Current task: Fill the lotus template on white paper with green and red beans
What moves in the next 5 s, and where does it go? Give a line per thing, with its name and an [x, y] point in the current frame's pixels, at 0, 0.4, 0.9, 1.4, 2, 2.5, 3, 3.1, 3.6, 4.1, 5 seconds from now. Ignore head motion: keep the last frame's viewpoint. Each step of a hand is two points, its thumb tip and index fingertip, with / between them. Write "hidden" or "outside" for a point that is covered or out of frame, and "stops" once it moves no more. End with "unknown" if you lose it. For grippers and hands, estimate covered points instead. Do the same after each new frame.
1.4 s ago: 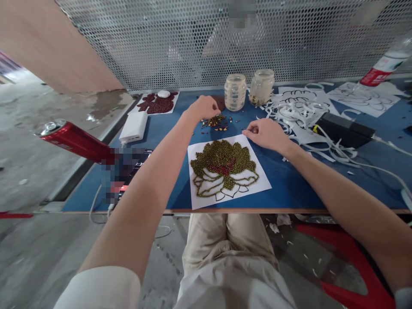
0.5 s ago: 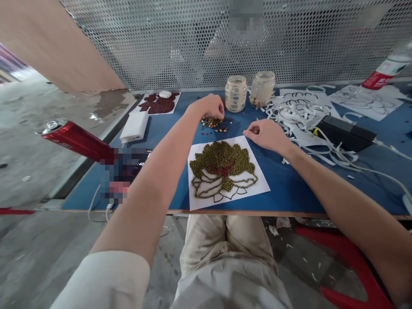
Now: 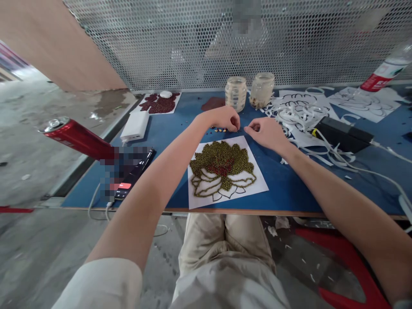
left hand: [235, 131]/[238, 131] [223, 127]/[226, 129] [206, 138]/[205, 141] [202, 143]/[203, 149] [213, 139]/[217, 143] [198, 145]/[193, 148] [198, 148]/[192, 148] [198, 148]/[192, 147] [198, 148]/[194, 148] [198, 149]/[195, 149] [202, 146]/[201, 149]
right hand: [246, 129]/[249, 133] [248, 130]/[246, 131] [248, 133]/[248, 136] [244, 132]/[242, 135] [224, 161]/[227, 166] [252, 134]/[251, 137] [253, 138]/[254, 139] [254, 139]/[254, 139] [252, 139]/[254, 140] [252, 139]/[253, 141] [218, 186]/[222, 192]

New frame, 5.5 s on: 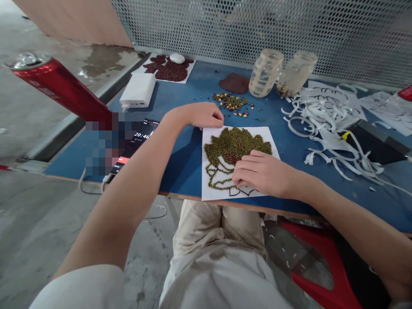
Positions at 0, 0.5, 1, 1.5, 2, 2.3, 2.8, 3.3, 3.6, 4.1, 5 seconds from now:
left hand: [218, 128]/[216, 133] [218, 129]/[215, 133] [219, 129]/[215, 133] [218, 128]/[215, 133] [219, 108]/[221, 108] [215, 104]/[216, 106] [229, 108]/[227, 112] [264, 126]/[254, 133] [262, 126]/[253, 132] [248, 123]/[248, 127] [229, 124]/[232, 126]
right hand: [235, 182]/[239, 185] [232, 188]/[238, 186] [233, 185]/[242, 180] [237, 174]/[245, 174] [261, 132]/[266, 135] [261, 131]/[266, 133] [257, 130]/[259, 129] [259, 125]/[256, 125] [260, 124]/[259, 127] [245, 165]/[249, 169] [234, 187]/[247, 183]

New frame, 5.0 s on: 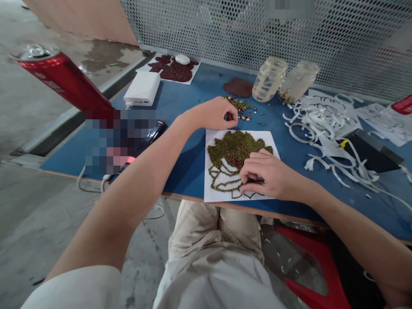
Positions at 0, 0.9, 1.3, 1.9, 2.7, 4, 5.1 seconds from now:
left hand: [232, 127]/[235, 129] [221, 107]/[221, 107] [224, 109]/[223, 110] [276, 132]/[266, 140] [238, 103]/[239, 105] [223, 129]/[225, 133] [220, 135]/[219, 138]
right hand: [237, 189]/[249, 186] [244, 170]/[255, 169] [246, 160]/[256, 162] [270, 132]/[267, 130] [244, 192]/[245, 197] [243, 194]/[247, 198] [243, 191]/[248, 194]

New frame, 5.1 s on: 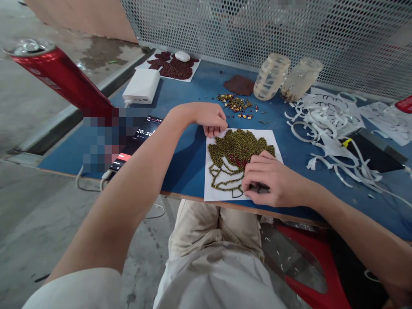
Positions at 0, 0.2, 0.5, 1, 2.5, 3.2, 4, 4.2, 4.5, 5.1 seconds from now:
left hand: [221, 134]/[219, 137] [221, 134]/[218, 137] [221, 135]/[217, 136] [221, 134]/[218, 136] [227, 106]/[224, 106] [264, 132]/[257, 136] [246, 117]/[243, 120] [238, 109]/[237, 114] [235, 107]/[235, 111] [232, 109]/[232, 112]
right hand: [244, 191]/[250, 194] [243, 190]/[249, 194] [245, 188]/[252, 191] [241, 191]/[249, 191] [246, 160]/[255, 163] [261, 136]/[265, 119] [275, 126]/[269, 128] [279, 128]/[277, 131] [278, 132]/[275, 133] [279, 134]/[277, 135]

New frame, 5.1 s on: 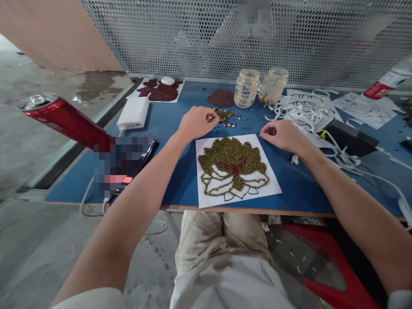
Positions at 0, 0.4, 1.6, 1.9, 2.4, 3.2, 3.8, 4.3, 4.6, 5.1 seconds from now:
left hand: [217, 121]/[217, 123] [217, 121]/[217, 124] [218, 123]/[218, 125] [218, 123]/[218, 125] [218, 122]/[218, 124] [211, 120]/[214, 121] [216, 120]/[218, 120] [228, 120]/[227, 125] [250, 129]/[245, 135] [247, 132]/[244, 138]
right hand: [263, 136]/[262, 137] [262, 137]/[262, 139] [245, 196]/[245, 200] [242, 197]/[240, 201] [240, 196]/[243, 200] [265, 199]/[275, 205] [249, 138]/[251, 138] [249, 134]/[250, 133] [246, 133]/[247, 129] [248, 135]/[248, 139]

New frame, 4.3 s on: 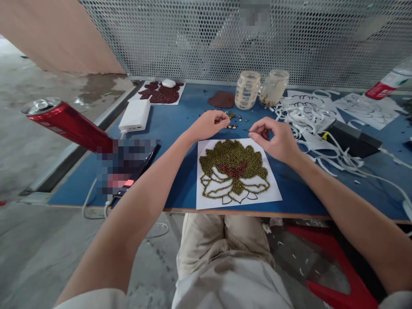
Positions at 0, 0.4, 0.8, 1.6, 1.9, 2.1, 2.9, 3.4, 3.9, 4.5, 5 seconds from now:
left hand: [230, 122]/[229, 127] [252, 131]/[247, 137] [249, 134]/[246, 140] [231, 131]/[233, 132] [230, 130]/[231, 130] [230, 129]/[231, 130] [229, 129]/[230, 130] [228, 129]/[230, 130] [214, 123]/[214, 122] [221, 136]/[219, 139] [226, 140]/[227, 144]
right hand: [251, 136]/[252, 135] [248, 135]/[249, 131] [250, 137]/[250, 140] [242, 201]/[243, 205] [242, 201]/[243, 205] [245, 200]/[244, 205] [245, 205]/[238, 203] [263, 204]/[253, 202] [249, 123]/[246, 123] [231, 120]/[230, 121] [242, 115]/[239, 116]

